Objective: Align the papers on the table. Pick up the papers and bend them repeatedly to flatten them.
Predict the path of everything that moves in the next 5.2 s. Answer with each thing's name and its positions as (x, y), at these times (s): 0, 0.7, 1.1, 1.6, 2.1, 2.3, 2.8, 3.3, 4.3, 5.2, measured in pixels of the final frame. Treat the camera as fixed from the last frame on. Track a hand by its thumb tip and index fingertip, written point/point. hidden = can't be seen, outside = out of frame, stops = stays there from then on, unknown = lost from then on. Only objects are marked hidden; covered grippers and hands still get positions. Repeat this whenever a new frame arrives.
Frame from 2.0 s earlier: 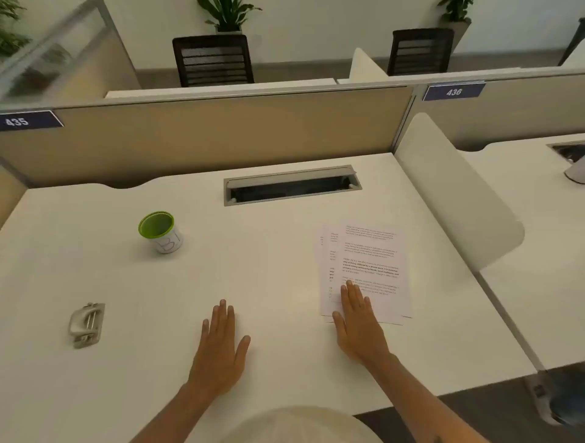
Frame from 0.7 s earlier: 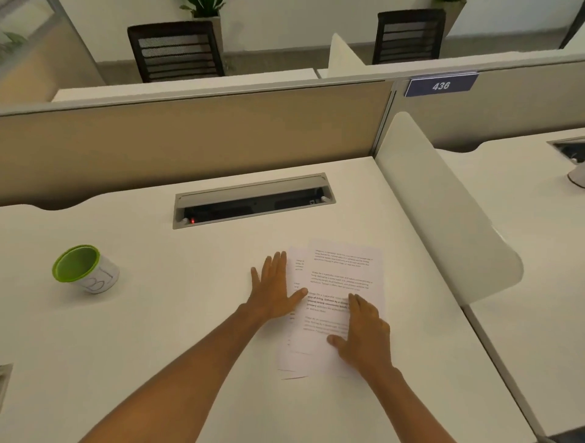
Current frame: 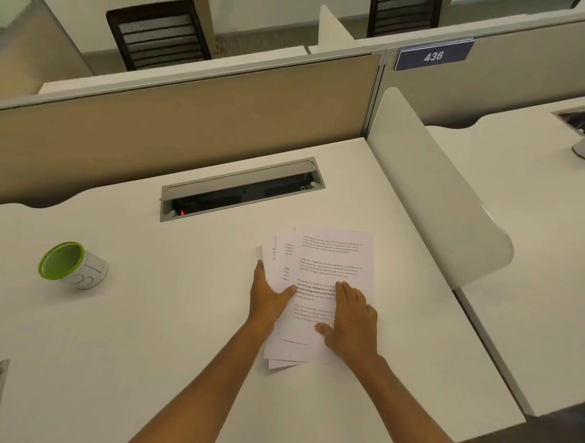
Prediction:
stack of printed white papers: (320, 297) (282, 310) (247, 289) (208, 272) (205, 305) (208, 304) (183, 321) (190, 309) (183, 344) (193, 313)
left hand: (297, 285)/(269, 262) (262, 295)/(251, 271) (219, 277)/(206, 262) (182, 288)/(159, 271) (187, 322)/(154, 310) (183, 321)/(163, 308) (144, 305)/(153, 294) (161, 327)/(145, 308) (142, 317)/(154, 309) (170, 326)/(161, 319)
right hand: (314, 320)/(340, 281) (308, 292)/(308, 278) (277, 270)/(290, 246) (249, 281)/(264, 258) (245, 308)/(258, 285) (246, 309)/(259, 287) (252, 278)/(232, 280) (251, 304)/(251, 294) (239, 300)/(224, 300) (238, 316)/(234, 303)

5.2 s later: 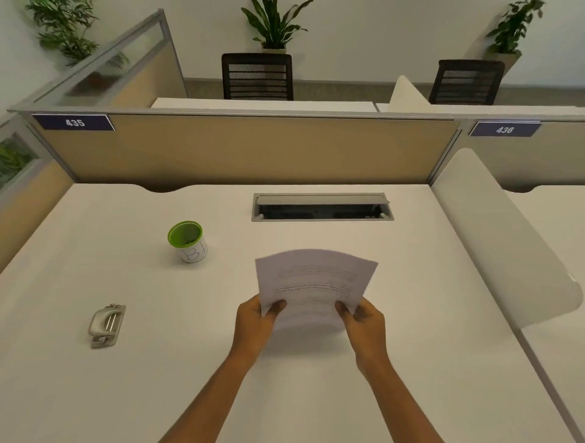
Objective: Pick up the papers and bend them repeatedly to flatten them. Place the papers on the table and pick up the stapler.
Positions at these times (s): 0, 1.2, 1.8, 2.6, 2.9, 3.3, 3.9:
stack of printed white papers: (314, 290) (316, 297) (314, 311) (292, 337) (292, 336) (291, 336) (292, 341)
silver metal hole punch (stapler): (107, 325) (107, 325) (107, 325) (107, 325) (107, 325) (106, 325) (175, 331)
left hand: (285, 299)/(283, 290) (270, 298)/(266, 288) (263, 295)/(265, 291) (213, 281)/(215, 274) (108, 306)/(94, 302) (96, 310)/(104, 315) (174, 320)/(175, 315)
right hand: (337, 304)/(339, 291) (357, 305)/(361, 297) (355, 315)/(365, 297) (322, 319)/(317, 320) (318, 324)/(315, 323) (316, 326)/(315, 323) (318, 330)/(317, 328)

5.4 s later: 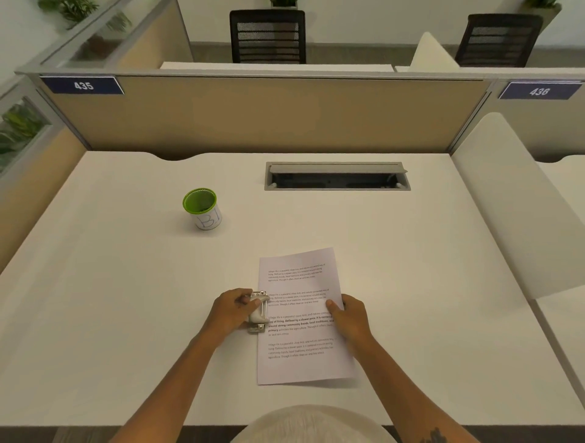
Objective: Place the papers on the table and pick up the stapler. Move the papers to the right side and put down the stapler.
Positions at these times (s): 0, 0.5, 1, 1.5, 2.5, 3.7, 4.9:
stack of printed white papers: (303, 317) (302, 317) (302, 317) (303, 318) (304, 316) (449, 278) (454, 275)
left hand: (259, 301)/(254, 293) (251, 269)/(245, 268) (255, 272)/(235, 263) (253, 275)/(232, 264) (262, 283)/(256, 272) (266, 338)/(266, 287) (268, 336)/(258, 280)
right hand: (331, 301)/(327, 303) (330, 301)/(327, 304) (329, 300)/(326, 305) (329, 299)/(328, 303) (333, 302)/(328, 305) (478, 270)/(475, 272) (439, 282)/(453, 264)

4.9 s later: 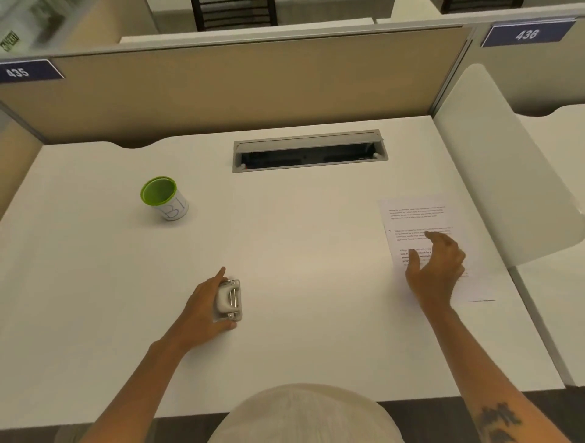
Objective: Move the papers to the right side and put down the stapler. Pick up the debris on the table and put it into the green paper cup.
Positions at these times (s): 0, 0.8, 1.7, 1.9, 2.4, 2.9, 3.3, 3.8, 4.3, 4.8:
silver metal hole punch (stapler): (229, 299) (141, 287) (112, 281) stops
left hand: (238, 325)/(225, 269) (148, 315)/(137, 265) (120, 305)/(111, 258) (120, 304)/(110, 257) (120, 306)/(102, 256) (122, 307)/(80, 268) (168, 296)/(146, 266) (171, 291)/(163, 270) (177, 290)/(168, 271) (181, 290)/(169, 269)
right hand: (413, 257)/(427, 237) (248, 311)/(248, 308) (233, 316)/(235, 313) (231, 308)/(234, 304) (231, 288)/(234, 285) (242, 286)/(237, 289) (243, 293)/(236, 286) (250, 282)/(239, 281) (189, 198)/(188, 207) (159, 181)/(161, 181)

